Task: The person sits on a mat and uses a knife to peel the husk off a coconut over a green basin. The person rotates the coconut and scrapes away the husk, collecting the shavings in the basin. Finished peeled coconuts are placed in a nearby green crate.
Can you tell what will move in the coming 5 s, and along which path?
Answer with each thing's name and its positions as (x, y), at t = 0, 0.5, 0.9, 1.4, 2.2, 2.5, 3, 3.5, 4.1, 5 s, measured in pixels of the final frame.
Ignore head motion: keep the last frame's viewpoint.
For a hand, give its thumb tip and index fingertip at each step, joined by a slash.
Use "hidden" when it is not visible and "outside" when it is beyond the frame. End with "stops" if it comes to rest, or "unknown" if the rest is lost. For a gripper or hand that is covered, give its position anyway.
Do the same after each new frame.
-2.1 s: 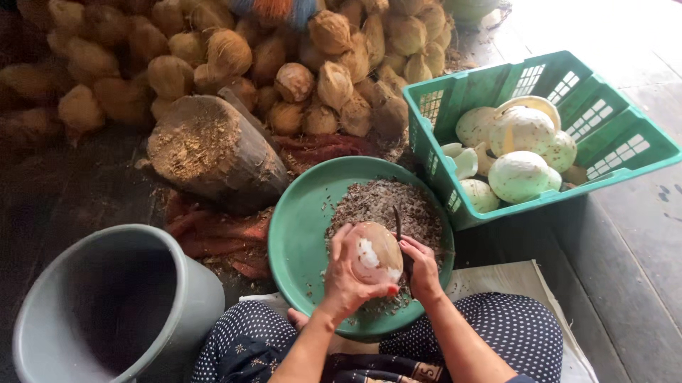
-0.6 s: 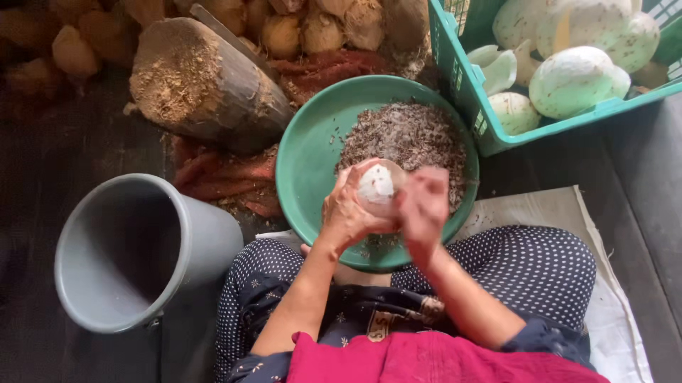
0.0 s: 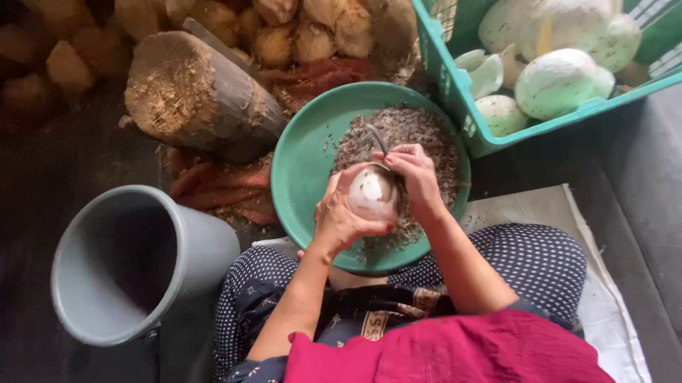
dark curved peeling knife: (380, 144) (385, 142) (388, 151) (391, 149) (395, 147) (402, 157) (400, 153) (401, 152) (399, 156) (346, 198)
left hand: (395, 227)/(366, 167) (392, 233)/(374, 166) (394, 220)/(374, 162) (392, 204)/(372, 167) (391, 234)/(381, 168) (410, 223)/(372, 156) (397, 220)/(370, 161) (397, 219)/(369, 159) (397, 230)/(373, 160) (386, 216)/(374, 169)
right hand: (378, 161)/(375, 160) (378, 164)/(369, 160) (380, 163)/(382, 164) (380, 175)/(396, 164) (393, 157)/(383, 155) (403, 166)/(390, 161) (398, 167)/(388, 157) (403, 169)/(394, 161) (394, 173)/(391, 174) (363, 204)/(358, 188)

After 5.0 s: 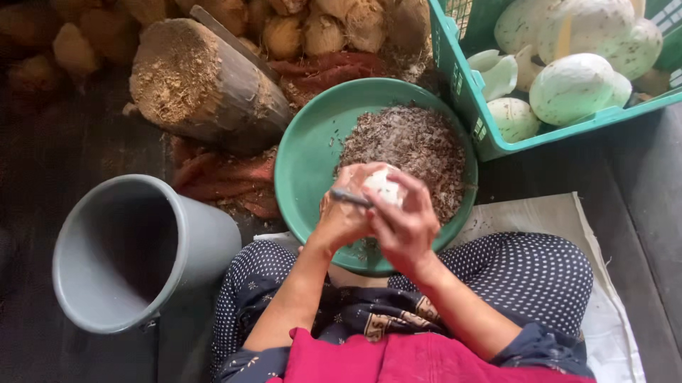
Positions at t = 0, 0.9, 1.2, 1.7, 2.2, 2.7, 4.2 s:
dark curved peeling knife: (354, 199) (391, 142) (415, 158) (411, 158) (407, 158) (409, 155) hidden
left hand: (392, 220)/(384, 171) (392, 232)/(384, 169) (404, 242)/(395, 167) (390, 230)/(388, 168) (390, 235)/(395, 165) (390, 222)/(375, 157) (397, 201)/(389, 165)
right hand: (370, 206)/(366, 190) (392, 162)/(391, 156) (410, 159)/(407, 171) (395, 186)/(396, 179) (407, 166)/(400, 169) (404, 168)/(396, 164) (389, 189)/(383, 196)

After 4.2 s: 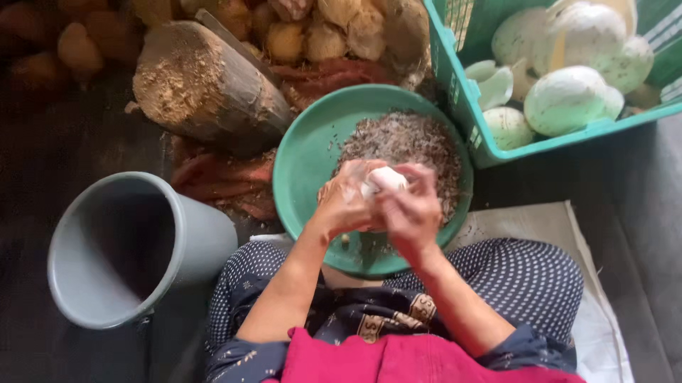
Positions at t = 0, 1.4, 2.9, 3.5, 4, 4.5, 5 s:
dark curved peeling knife: hidden (406, 169) hidden (416, 208) (426, 186) (408, 186) (410, 199)
left hand: (393, 203)/(385, 168) (396, 225)/(376, 162) (411, 217)/(392, 157) (407, 207)/(387, 149) (410, 206)/(385, 149) (405, 216)/(375, 150) (408, 216)/(375, 154)
right hand: (385, 190)/(380, 197) (396, 179)/(395, 167) (412, 185)/(399, 179) (419, 194)/(416, 199) (415, 197)/(417, 194) (406, 192)/(402, 185) (414, 194)/(410, 191)

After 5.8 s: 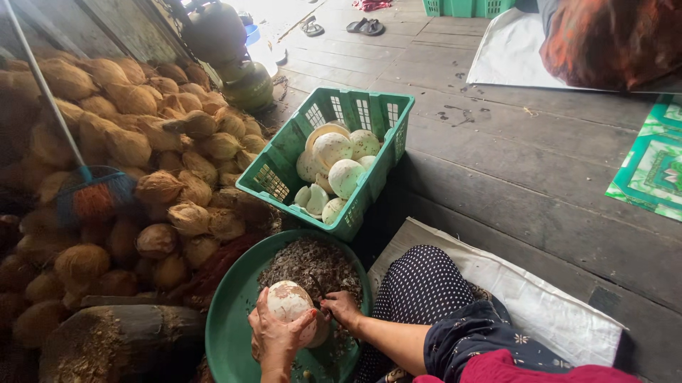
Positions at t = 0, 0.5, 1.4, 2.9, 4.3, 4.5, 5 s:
dark curved peeling knife: (321, 301) (320, 306) (295, 280) (259, 323) (309, 278) (308, 278) (298, 279)
left hand: (313, 311)/(267, 289) (311, 317)/(265, 290) (311, 323)/(263, 294) (303, 318)/(269, 293) (304, 333)/(268, 294) (306, 324)/(265, 289) (310, 322)/(267, 288)
right hand: (322, 306)/(320, 307) (320, 306)/(320, 309) (299, 287)/(298, 293) (272, 324)/(263, 311) (310, 285)/(311, 289) (306, 283)/(308, 288) (289, 292)/(294, 281)

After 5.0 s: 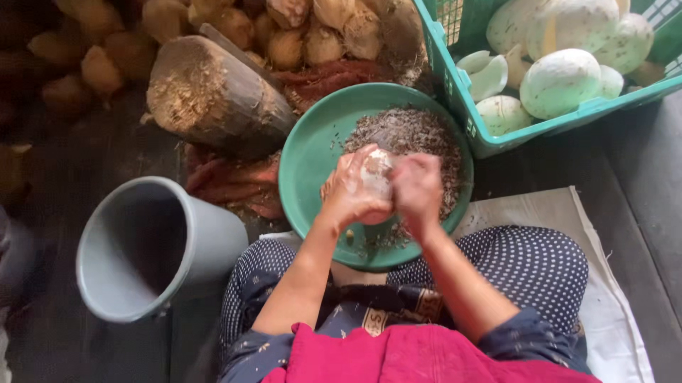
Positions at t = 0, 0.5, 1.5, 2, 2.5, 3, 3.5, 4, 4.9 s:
partly peeled coconut: (376, 176) (380, 177) (378, 179) (379, 180) (383, 181) stops
dark curved peeling knife: (405, 157) (398, 153) (395, 150) (393, 148) (404, 149) (419, 155) (411, 161) stops
left hand: (392, 212)/(375, 147) (389, 217)/(382, 153) (391, 219)/(379, 151) (392, 220)/(377, 156) (393, 222)/(379, 149) (393, 224)/(383, 157) (393, 223)/(383, 157) stops
right hand: (392, 166)/(403, 158) (402, 159)/(400, 149) (402, 160)/(418, 147) (399, 160)/(400, 152) (403, 166)/(397, 155) (418, 168)/(409, 159) (416, 171)/(415, 169) (411, 163)/(412, 174) (406, 172)/(403, 177)

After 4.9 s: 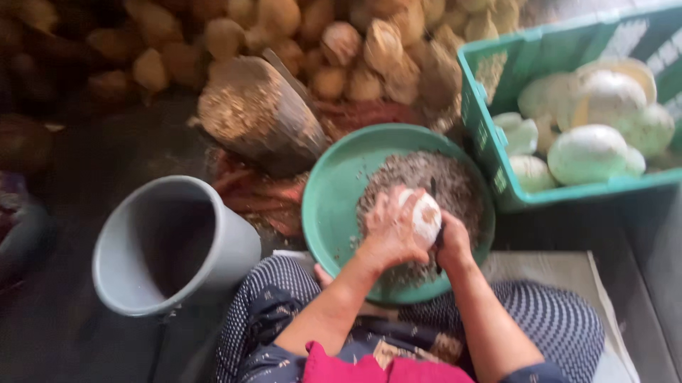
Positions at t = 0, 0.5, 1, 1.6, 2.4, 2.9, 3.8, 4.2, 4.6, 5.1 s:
left hand: (427, 263)/(421, 191) (423, 263)/(423, 195) (436, 256)/(424, 192) (418, 251)/(412, 187) (418, 249)/(407, 188) (417, 249)/(407, 188) (421, 251)/(411, 189) (423, 249)/(412, 190) (423, 248)/(412, 190) (428, 245)/(414, 191)
right hand: (432, 211)/(428, 216) (429, 206)/(427, 215) (438, 203)/(422, 206) (429, 209)/(420, 196) (428, 206)/(418, 195) (428, 206)/(419, 195) (426, 205)/(418, 195) (427, 204)/(417, 195) (428, 203)/(418, 194) (432, 206)/(430, 192)

